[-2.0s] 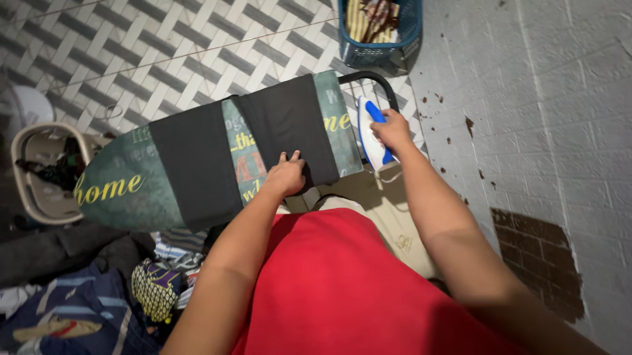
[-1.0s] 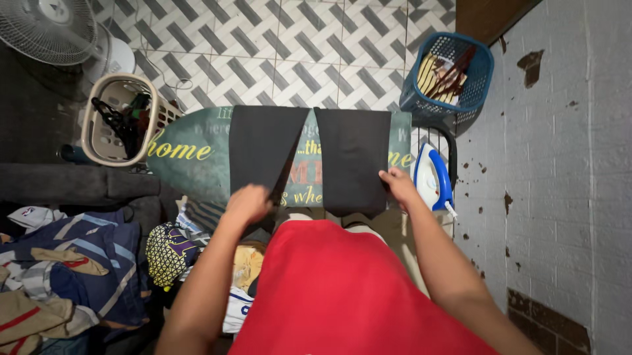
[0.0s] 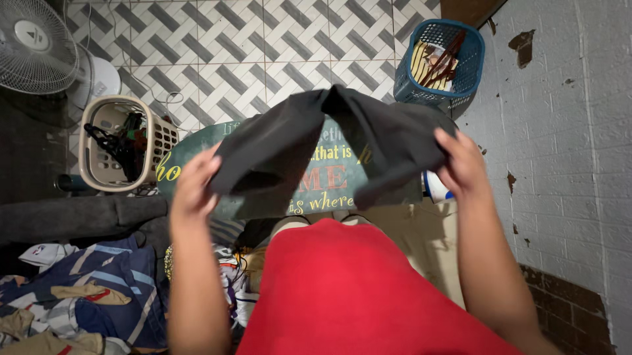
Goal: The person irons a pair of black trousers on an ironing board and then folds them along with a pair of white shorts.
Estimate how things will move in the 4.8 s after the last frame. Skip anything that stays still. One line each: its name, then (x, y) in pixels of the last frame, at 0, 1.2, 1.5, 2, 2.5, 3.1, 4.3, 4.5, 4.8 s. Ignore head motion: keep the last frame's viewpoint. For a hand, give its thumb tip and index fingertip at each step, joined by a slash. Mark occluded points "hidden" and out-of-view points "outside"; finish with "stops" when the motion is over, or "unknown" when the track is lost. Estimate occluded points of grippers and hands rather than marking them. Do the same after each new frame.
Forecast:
black trousers: (331, 123) (318, 136) (312, 178) (309, 167) (309, 167) (304, 177) (290, 189) (315, 176) (316, 188)
left hand: (212, 163)/(223, 148) (205, 172)/(206, 168) (220, 217)/(219, 213) (248, 173)/(231, 153) (256, 139)/(248, 124) (196, 158)/(178, 156) (227, 148)/(230, 134) (258, 134)/(261, 118) (298, 142)/(293, 127)
right hand: (441, 134)/(429, 125) (428, 155)/(423, 149) (402, 200)/(402, 195) (374, 152)/(382, 126) (365, 137)/(372, 127) (423, 150)/(433, 138) (360, 158)/(345, 159) (390, 139)/(373, 127) (364, 202)/(367, 202)

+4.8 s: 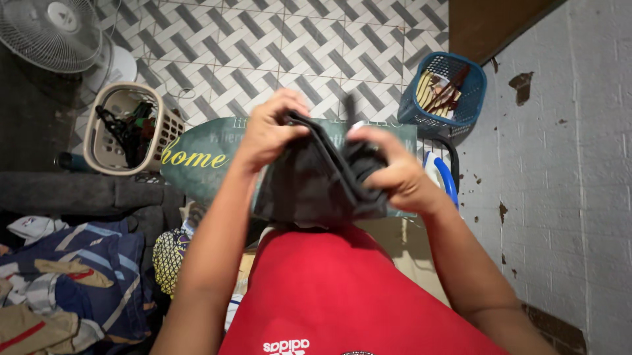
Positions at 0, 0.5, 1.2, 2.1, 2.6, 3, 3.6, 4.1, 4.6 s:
black trousers: (321, 176) (341, 178) (383, 188) (451, 222) (503, 269) (536, 309) (540, 307) (481, 261) (330, 216)
left hand: (308, 132)/(305, 117) (327, 138)/(322, 126) (373, 190)/(376, 150) (357, 258)/(357, 247) (398, 286)/(406, 273) (441, 274)/(469, 254) (440, 285)/(446, 270) (396, 255)/(388, 228) (251, 249)/(250, 238)
right hand: (365, 192)/(368, 191) (388, 189)/(395, 187) (412, 187)/(426, 175) (529, 249)/(513, 214) (606, 321)/(560, 290) outside/(580, 335) outside (580, 315)/(576, 287) (356, 217)/(365, 193)

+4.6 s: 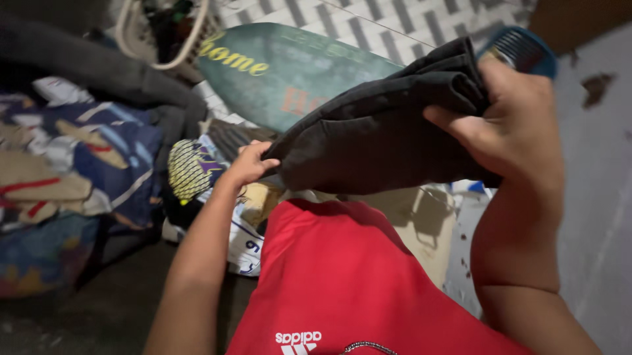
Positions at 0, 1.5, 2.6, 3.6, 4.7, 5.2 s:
black trousers: (375, 138) (341, 83) (331, 89) (314, 82) (386, 100) (393, 101)
left hand: (274, 164)/(275, 153) (273, 80)/(273, 81) (189, 59)/(197, 62) (168, 39)/(180, 35) (341, 128)/(349, 121) (352, 128)/(356, 117)
right hand: (432, 113)/(456, 84) (432, 131)/(425, 132) (317, 61)/(321, 45) (298, 122)/(298, 93) (383, 104)/(388, 101) (380, 104)/(381, 100)

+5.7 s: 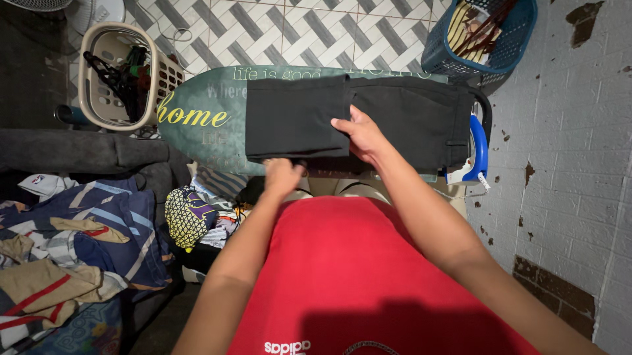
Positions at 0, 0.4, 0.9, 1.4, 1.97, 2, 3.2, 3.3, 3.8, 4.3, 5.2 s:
black trousers: (355, 120) (356, 121) (357, 121) (360, 121) (362, 118) (360, 116) (330, 114) (312, 108) (301, 118) (315, 114) (307, 125)
left hand: (303, 168)/(288, 169) (287, 177)/(266, 158) (287, 163)/(281, 161) (355, 155)/(364, 128) (317, 169)/(322, 147) (315, 169)/(320, 147) (292, 101)/(311, 109) (249, 104)/(276, 113) (263, 134)/(253, 133) (264, 108)/(265, 95) (274, 117)/(273, 114)
right hand: (334, 122)/(329, 106) (343, 134)/(346, 122) (350, 136)/(363, 119) (430, 152)/(432, 159) (395, 141)/(417, 136) (401, 143)/(423, 140) (335, 137)/(345, 126) (306, 150)/(314, 125) (333, 135)/(357, 116) (343, 139)/(351, 132) (332, 128)/(335, 124)

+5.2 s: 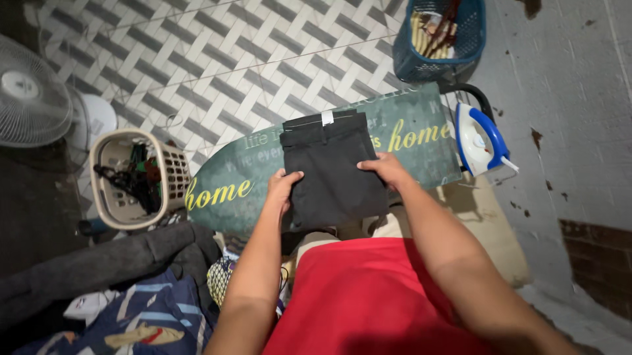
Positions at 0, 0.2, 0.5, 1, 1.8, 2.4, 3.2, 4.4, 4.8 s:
black trousers: (333, 170) (343, 178) (378, 183) (567, 171) outside outside outside outside outside
left hand: (301, 173)/(298, 169) (312, 169)/(309, 166) (352, 176)/(350, 172) (542, 178)/(541, 167) outside outside/(631, 63) outside outside outside
right hand: (358, 166)/(358, 160) (372, 174)/(366, 168) (418, 187)/(410, 173) outside outside outside outside outside outside

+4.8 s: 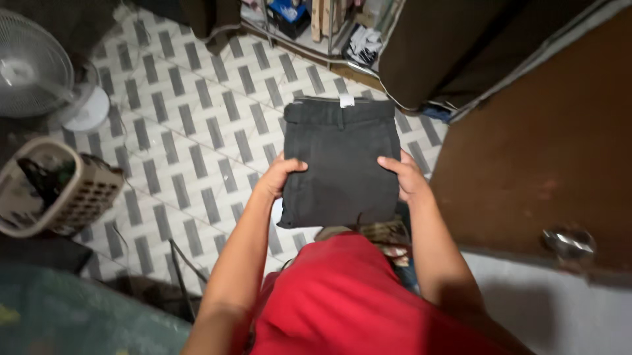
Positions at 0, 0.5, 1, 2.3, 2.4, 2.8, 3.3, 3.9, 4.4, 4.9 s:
black trousers: (341, 163) (332, 62) (340, 0) (327, 77) (327, 83) (330, 91) stops
white shorts with navy lettering: (363, 45) (363, 45) (363, 45) (363, 45) (363, 45) (363, 45) (366, 44) (365, 45) (360, 37) (334, 63)
left hand: (302, 166)/(309, 147) (297, 49)/(304, 44) outside (319, 81)/(312, 76) (319, 87)/(312, 83) (323, 64)/(319, 61) (364, 36)/(350, 35) (360, 37)/(355, 42) (354, 37)/(350, 34) (332, 69)/(322, 66)
right hand: (382, 158)/(376, 144) (364, 43)/(364, 37) outside (336, 62)/(332, 59) (335, 70)/(333, 68) (340, 66)/(338, 66) (371, 50)/(382, 44) (370, 45)/(371, 50) (371, 42)/(370, 42) (349, 59)/(343, 56)

